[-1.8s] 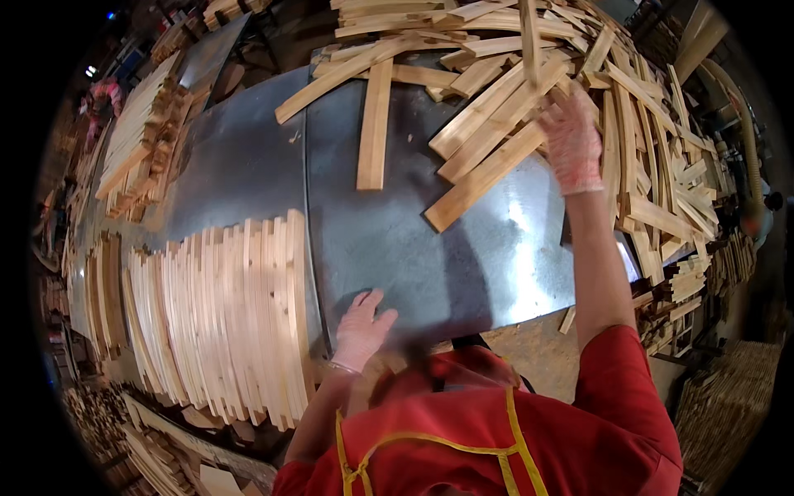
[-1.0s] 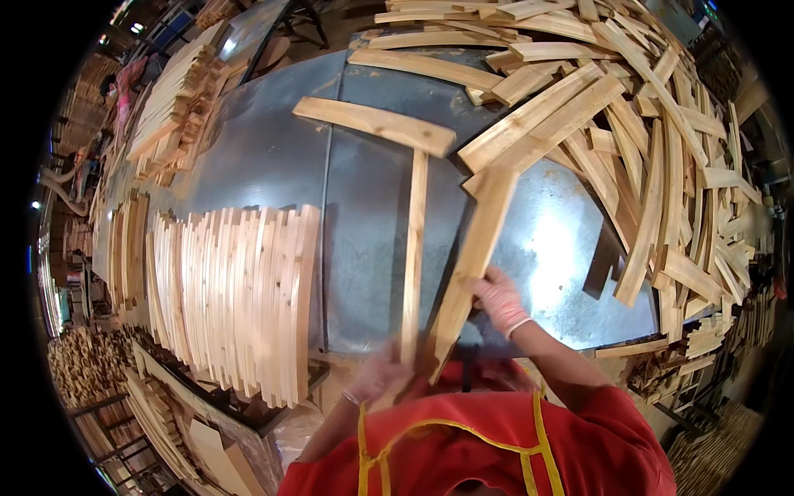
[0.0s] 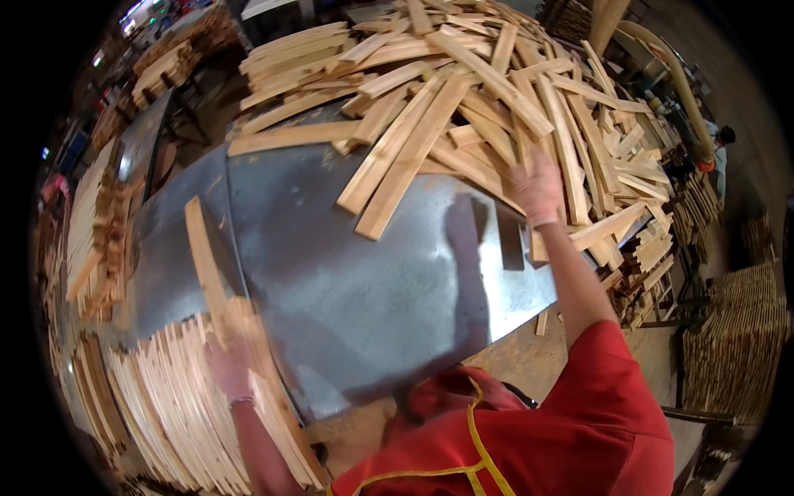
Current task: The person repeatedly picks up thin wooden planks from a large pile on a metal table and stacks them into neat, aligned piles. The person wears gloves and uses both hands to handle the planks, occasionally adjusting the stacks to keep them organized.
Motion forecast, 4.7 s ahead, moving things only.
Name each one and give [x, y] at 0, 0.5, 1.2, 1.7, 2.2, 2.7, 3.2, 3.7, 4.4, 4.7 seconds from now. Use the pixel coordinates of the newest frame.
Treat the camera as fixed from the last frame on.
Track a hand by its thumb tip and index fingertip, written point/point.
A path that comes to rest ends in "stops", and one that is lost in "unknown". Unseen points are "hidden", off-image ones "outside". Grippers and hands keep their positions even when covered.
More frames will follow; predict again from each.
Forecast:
wooden plank: [206, 267] [223, 236] [284, 395] hidden hidden hidden hidden hidden hidden hidden
wooden plank: [531, 161] [529, 155] [318, 351] [292, 391] hidden hidden hidden hidden hidden hidden
wooden plank: hidden [479, 199] [479, 199] [479, 199] [489, 154] [389, 310] [289, 397] hidden hidden hidden
wooden plank: hidden [508, 191] [508, 191] [508, 191] [521, 159] [377, 319] [278, 404] hidden hidden hidden
wooden plank: [608, 226] [608, 226] [608, 226] [608, 226] [602, 238] [444, 294] [300, 371] [305, 367] hidden hidden
wooden plank: [490, 81] [490, 81] [490, 81] [490, 81] [490, 81] [490, 81] [490, 81] [449, 102] [443, 214] [360, 331]
wooden plank: [391, 143] [391, 143] [391, 143] [391, 143] [391, 143] [391, 143] [391, 143] [391, 143] [412, 240] [343, 342]
left hand: [235, 340]/[208, 334] [233, 312]/[220, 302] [377, 430]/[348, 412] [389, 375]/[349, 347] [476, 260]/[458, 212] [416, 405]/[394, 370] [346, 433]/[305, 424] [358, 273]/[332, 240] [430, 345]/[425, 346] [407, 429]/[391, 437]
right hand: [515, 167]/[535, 146] [527, 231]/[538, 201] [333, 396]/[348, 357] [445, 270]/[451, 239] [603, 223]/[613, 227] [447, 322]/[443, 284] [331, 417]/[320, 379] [427, 167]/[428, 170] [445, 300]/[441, 289] [404, 410]/[409, 377]

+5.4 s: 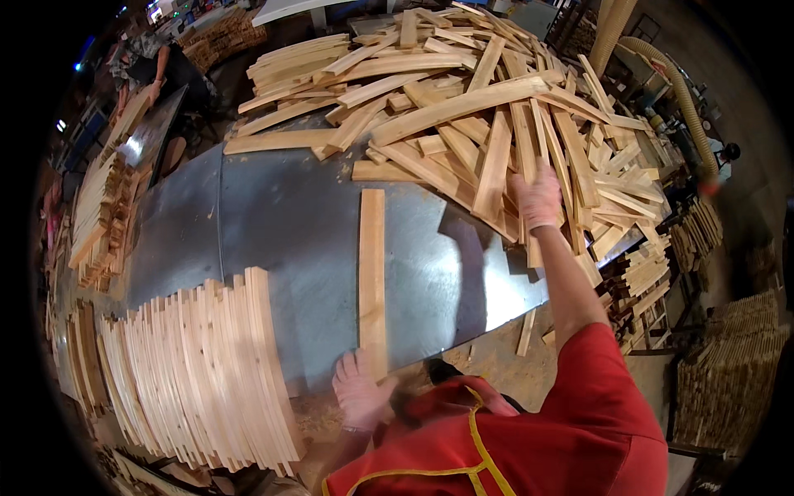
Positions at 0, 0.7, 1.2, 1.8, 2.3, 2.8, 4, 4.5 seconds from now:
wooden plank: [372, 279] [360, 282] [276, 350] hidden hidden hidden hidden hidden
wooden plank: [531, 174] [479, 273] [283, 344] [285, 359] hidden hidden hidden hidden
wooden plank: hidden [512, 211] [512, 211] [470, 252] [446, 265] [295, 341] hidden hidden
wooden plank: hidden hidden hidden [550, 173] [528, 171] [309, 331] [301, 358] hidden
wooden plank: hidden hidden hidden [511, 207] [511, 207] [511, 207] [485, 247] [311, 349]
left hand: [395, 381]/[357, 349] [383, 376]/[368, 345] [326, 412]/[292, 396] [438, 352]/[405, 312] [412, 367]/[390, 331] [351, 403]/[313, 387] [435, 324]/[424, 307] [349, 404]/[324, 387]
right hand: [516, 175]/[536, 164] [476, 306]/[484, 270] [291, 381]/[295, 361] [454, 296]/[472, 270] [525, 212]/[543, 188] [321, 372]/[333, 347] [483, 290]/[481, 289] [442, 347]/[438, 345]

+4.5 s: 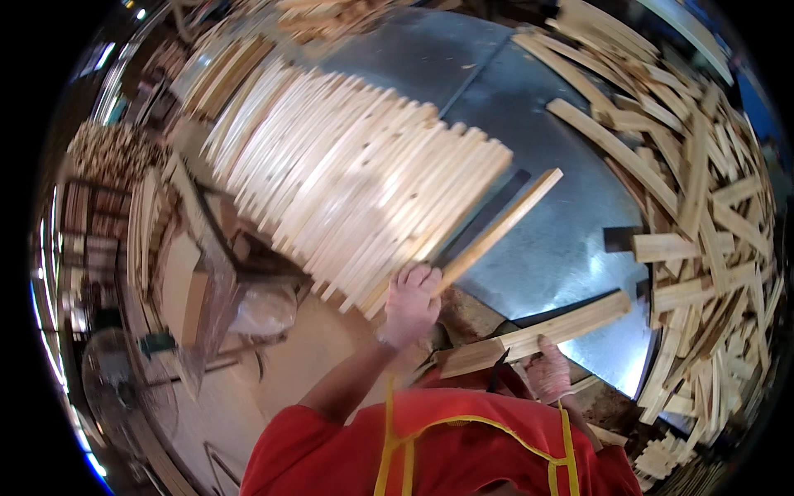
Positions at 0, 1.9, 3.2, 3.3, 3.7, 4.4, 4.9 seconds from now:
bundle of wooden planks: hidden [465, 247] [381, 167] [355, 160] [330, 164] [341, 155] [359, 149]
wooden plank: hidden hidden hidden hidden [414, 168] [401, 168] [453, 172]
left hand: [439, 300]/[439, 268] [425, 226]/[424, 187] [364, 158]/[355, 159] [338, 152]/[335, 157] [284, 149]/[284, 151] [387, 227]/[375, 185] [425, 226]/[417, 182]
right hand: [543, 336]/[541, 331] [537, 244]/[550, 216] [399, 208]/[399, 226] [372, 201]/[375, 219] [305, 179]/[319, 177] [620, 192]/[649, 187] [658, 240]/[650, 231]

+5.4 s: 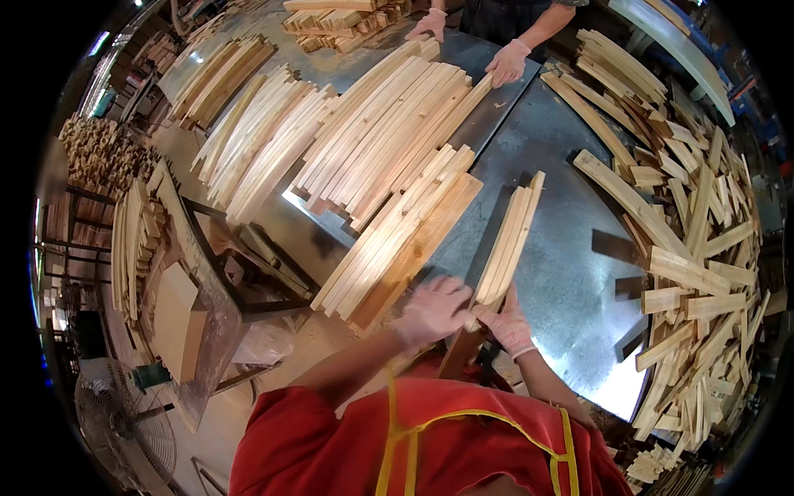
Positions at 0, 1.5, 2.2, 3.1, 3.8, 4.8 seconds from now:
wooden plank: hidden [586, 274] [432, 240] hidden hidden hidden
wooden plank: hidden [569, 214] [562, 213] [490, 217] [452, 232] hidden
long wooden plank: [627, 205] [627, 205] [627, 205] [620, 214] [478, 233] hidden
wooden plank: hidden hidden hidden hidden [670, 292] [632, 302]
bundle of wooden planks: [397, 236] [391, 226] [407, 229] [416, 234] [431, 232] [487, 234]
left hand: [463, 314]/[458, 283] [341, 262]/[330, 262] [354, 266]/[338, 252] [473, 287]/[468, 245] [424, 297]/[418, 263] [604, 307]/[596, 271]
right hand: [473, 310]/[498, 284] [561, 295]/[563, 289] [545, 249]/[561, 239] [646, 271]/[659, 248] [457, 303]/[458, 280] [638, 332]/[638, 324]

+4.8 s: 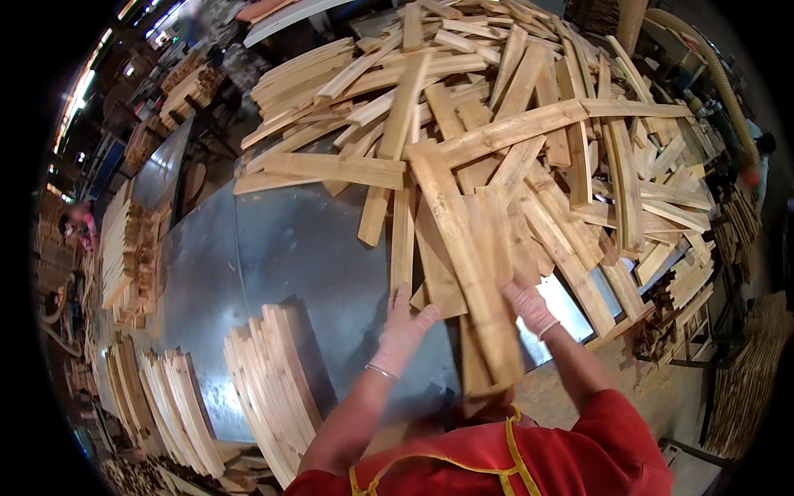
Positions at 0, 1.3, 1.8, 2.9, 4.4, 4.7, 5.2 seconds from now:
wooden plank: [402, 242] [329, 391] hidden hidden hidden hidden hidden
wooden plank: [469, 260] [346, 376] hidden hidden hidden hidden hidden
bundle of wooden planks: [273, 391] [273, 415] [258, 406] [221, 383] stops
wooden plank: [395, 146] [395, 146] [395, 146] [324, 250] [248, 350] hidden hidden
wooden plank: hidden hidden hidden [386, 234] [250, 368] hidden hidden
wooden plank: hidden hidden hidden hidden hidden [498, 237] [492, 219]
left hand: [434, 311]/[403, 285] [291, 426]/[263, 420] [239, 435]/[243, 437] [300, 289]/[301, 282] [269, 420]/[249, 411] [266, 419]/[238, 403] [263, 422]/[239, 418]
right hand: [498, 283]/[500, 265] [332, 407]/[344, 373] [325, 402]/[319, 393] [360, 262]/[390, 227] [266, 420]/[269, 409] [468, 228]/[483, 212] [497, 270]/[492, 241]

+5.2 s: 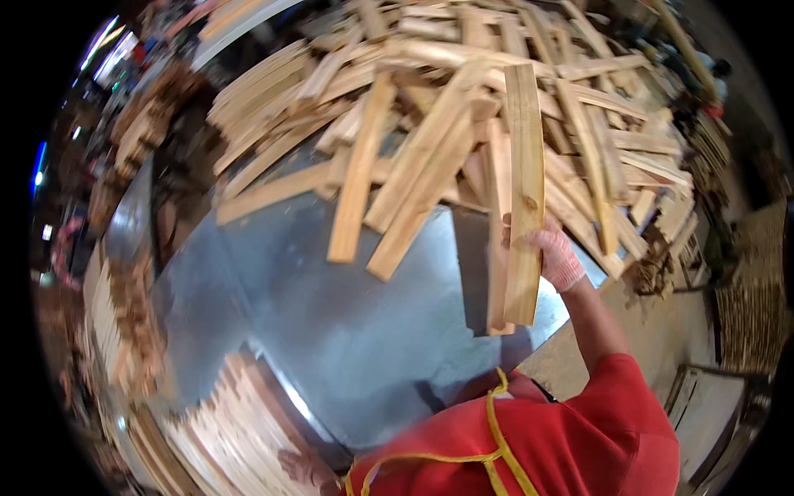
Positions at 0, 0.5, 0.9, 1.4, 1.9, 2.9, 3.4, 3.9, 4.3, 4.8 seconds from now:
wooden plank: [525, 192] [305, 455] [237, 454] hidden hidden [252, 473] stops
wooden plank: [424, 146] [424, 146] [424, 146] [424, 146] [447, 173] [292, 424] hidden hidden hidden hidden
wooden plank: hidden hidden hidden [557, 105] [550, 151] [302, 381] hidden hidden hidden hidden
wooden plank: [424, 196] [424, 196] [424, 196] [424, 196] [452, 221] [383, 349] [381, 346] [339, 314] [328, 347] [317, 390]
wooden plank: hidden hidden hidden hidden hidden hidden hidden [540, 164] [354, 311] [325, 372]
left hand: [307, 451]/[280, 455] [317, 448]/[307, 439] [262, 474]/[249, 471] [347, 320]/[314, 290] [410, 280]/[395, 243] [356, 464]/[343, 454] [360, 429]/[324, 411] [334, 381]/[318, 362] [344, 377]/[350, 373] [359, 436]/[330, 424]
right hand: [525, 240]/[512, 214] [334, 429]/[309, 433] [396, 333]/[389, 308] [578, 166]/[600, 151] [545, 207]/[557, 189] [348, 451]/[362, 441] [456, 189]/[463, 163] [545, 224]/[567, 192] [377, 350]/[379, 306] [357, 426]/[356, 387]

